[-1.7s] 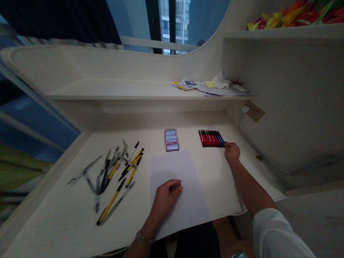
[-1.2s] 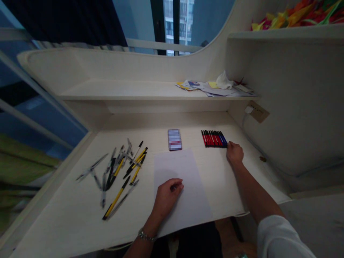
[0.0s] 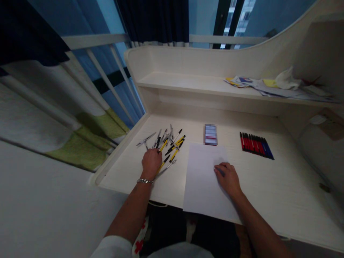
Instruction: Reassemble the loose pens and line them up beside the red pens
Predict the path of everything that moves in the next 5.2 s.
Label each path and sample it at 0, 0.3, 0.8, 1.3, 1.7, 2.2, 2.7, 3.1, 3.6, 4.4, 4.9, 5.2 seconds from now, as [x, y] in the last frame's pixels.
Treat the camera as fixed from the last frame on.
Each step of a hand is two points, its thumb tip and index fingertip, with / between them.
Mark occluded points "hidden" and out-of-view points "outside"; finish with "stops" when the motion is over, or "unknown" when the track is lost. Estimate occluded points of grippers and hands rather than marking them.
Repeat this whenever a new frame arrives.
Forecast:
yellow pen barrel: [163, 145] [160, 145] [185, 159] [208, 177] [207, 177] [206, 176] [209, 176] [207, 176] [209, 172] [208, 182] stops
black pen grip tip: [162, 152] [165, 151] [171, 149] [208, 159] [208, 159] [207, 160] [208, 157] [209, 158] [210, 166] stops
left hand: [161, 154]/[159, 153] [156, 153]/[153, 153] [175, 147]/[174, 152] [215, 160]/[209, 157] [211, 161]/[207, 163] [199, 167]/[199, 170] [200, 168]/[201, 169] [211, 171]/[210, 173] [212, 174]/[210, 179] [214, 174]/[214, 177] [214, 175]/[215, 176] [214, 175]/[213, 173]
right hand: [217, 171]/[215, 167] [216, 170]/[215, 167] [217, 170]/[215, 167] [217, 170]/[215, 167] [218, 170]/[214, 168] [215, 167]/[214, 167] [207, 159]/[208, 163] [210, 157]/[207, 156] [210, 157]/[208, 161] [212, 158]/[211, 160] stops

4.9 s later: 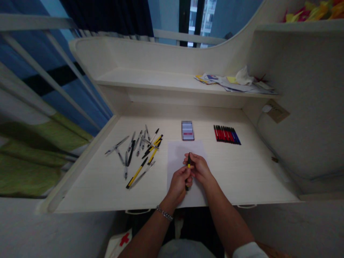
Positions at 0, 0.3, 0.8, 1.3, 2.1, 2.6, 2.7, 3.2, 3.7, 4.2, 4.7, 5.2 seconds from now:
yellow pen barrel: [188, 176] [188, 176] [187, 175] [186, 175] [185, 175] [184, 178] [184, 179] [177, 180] [178, 178] [179, 180] [182, 177] [184, 179]
black pen grip tip: [189, 158] [189, 159] [189, 159] [188, 158] [187, 159] [188, 151] [190, 147] [178, 156] stops
thin ink refill: hidden hidden hidden hidden hidden [186, 162] [185, 163] [176, 166] [178, 164] [179, 165] [181, 165] [188, 155]
small metal pen spring: hidden hidden hidden hidden hidden hidden [187, 155] [183, 157] [179, 160] [182, 159] stops
left hand: [192, 169]/[194, 170] [192, 169]/[192, 167] [192, 170]/[191, 166] [191, 170]/[190, 165] [190, 170]/[189, 165] [189, 173]/[188, 167] [188, 175]/[187, 169] [180, 174]/[179, 168] [182, 173]/[181, 168] [183, 176]/[182, 170] [185, 173]/[184, 168] [187, 176]/[186, 170]
right hand: [189, 153]/[186, 156] [190, 154]/[187, 157] [188, 155]/[187, 157] [187, 156]/[186, 156] [186, 156]/[184, 156] [190, 146]/[189, 145] [191, 142]/[190, 142] [177, 157]/[178, 157] [179, 159]/[179, 161] [183, 157]/[184, 159] [182, 162]/[181, 166] [189, 155]/[189, 156]

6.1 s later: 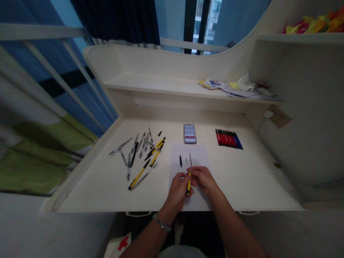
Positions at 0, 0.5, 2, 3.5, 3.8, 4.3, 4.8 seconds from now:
yellow pen barrel: [189, 185] [189, 184] [200, 163] [185, 170] [186, 169] [190, 170] [190, 171]
left hand: [192, 175]/[188, 177] [193, 175]/[192, 173] [189, 182]/[191, 181] [189, 175]/[188, 170] stops
right hand: [189, 171]/[187, 171] [195, 160]/[194, 161] [211, 164]/[209, 163] [200, 160]/[197, 158] [197, 162]/[195, 162] [194, 165]/[190, 164] [194, 166]/[189, 165]

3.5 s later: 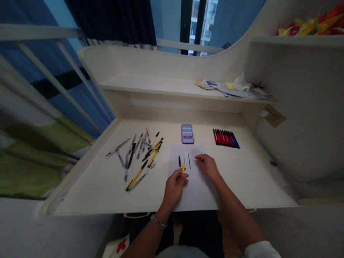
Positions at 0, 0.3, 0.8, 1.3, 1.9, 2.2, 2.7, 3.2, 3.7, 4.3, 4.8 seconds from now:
small metal pen spring: [184, 161] [184, 161] [184, 161] [184, 161] [184, 161] [184, 161] [184, 161] [184, 161] [184, 159] [189, 152] [188, 156]
right hand: [197, 159]/[195, 158] [195, 162]/[193, 162] [191, 164]/[188, 164] [192, 166]/[187, 165] [190, 160]/[191, 160] [191, 153]/[190, 153] [190, 155]/[190, 154] [187, 163]/[187, 165] [185, 159]/[186, 160] [192, 150]/[191, 149] [189, 152]/[189, 152]

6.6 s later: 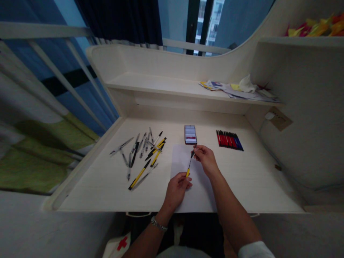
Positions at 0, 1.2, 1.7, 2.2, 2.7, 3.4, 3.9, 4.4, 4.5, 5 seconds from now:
black pen grip tip: [193, 153] [192, 162] [192, 161] [192, 162] [192, 161] [192, 163] stops
right hand: [195, 149]/[194, 148] [192, 160]/[191, 158] [191, 160]/[191, 158] [192, 159]/[192, 160] [195, 157]/[191, 158] [192, 159]/[191, 161] [194, 158]/[190, 159] [192, 159]/[192, 162] stops

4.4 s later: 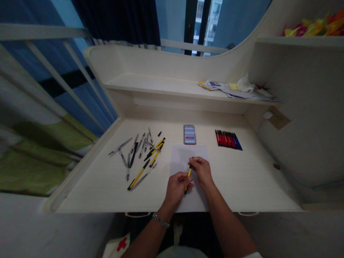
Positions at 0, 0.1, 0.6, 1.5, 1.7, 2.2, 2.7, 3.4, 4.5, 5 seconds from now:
yellow pen barrel: [188, 178] [188, 178] [188, 178] [209, 160] [211, 158] [211, 158] [212, 158] [202, 148] [197, 150] [206, 149]
black pen grip tip: [191, 163] [191, 164] [190, 164] [196, 164] [200, 168] [199, 167] [202, 165] [189, 149] [187, 151] [194, 155]
left hand: [194, 179]/[191, 177] [194, 178]/[191, 176] [193, 179]/[191, 177] [195, 177]/[194, 174] [192, 180]/[191, 177] [191, 180]/[192, 177] [184, 171]/[187, 168] [184, 173]/[184, 163] stops
right hand: [191, 159]/[190, 161] [191, 158]/[189, 160] [190, 159]/[188, 160] [223, 151]/[215, 153] [219, 150]/[215, 153] [218, 150]/[214, 151] [216, 145]/[211, 149] [193, 145]/[195, 147] [188, 150]/[188, 150] [203, 142]/[198, 147]

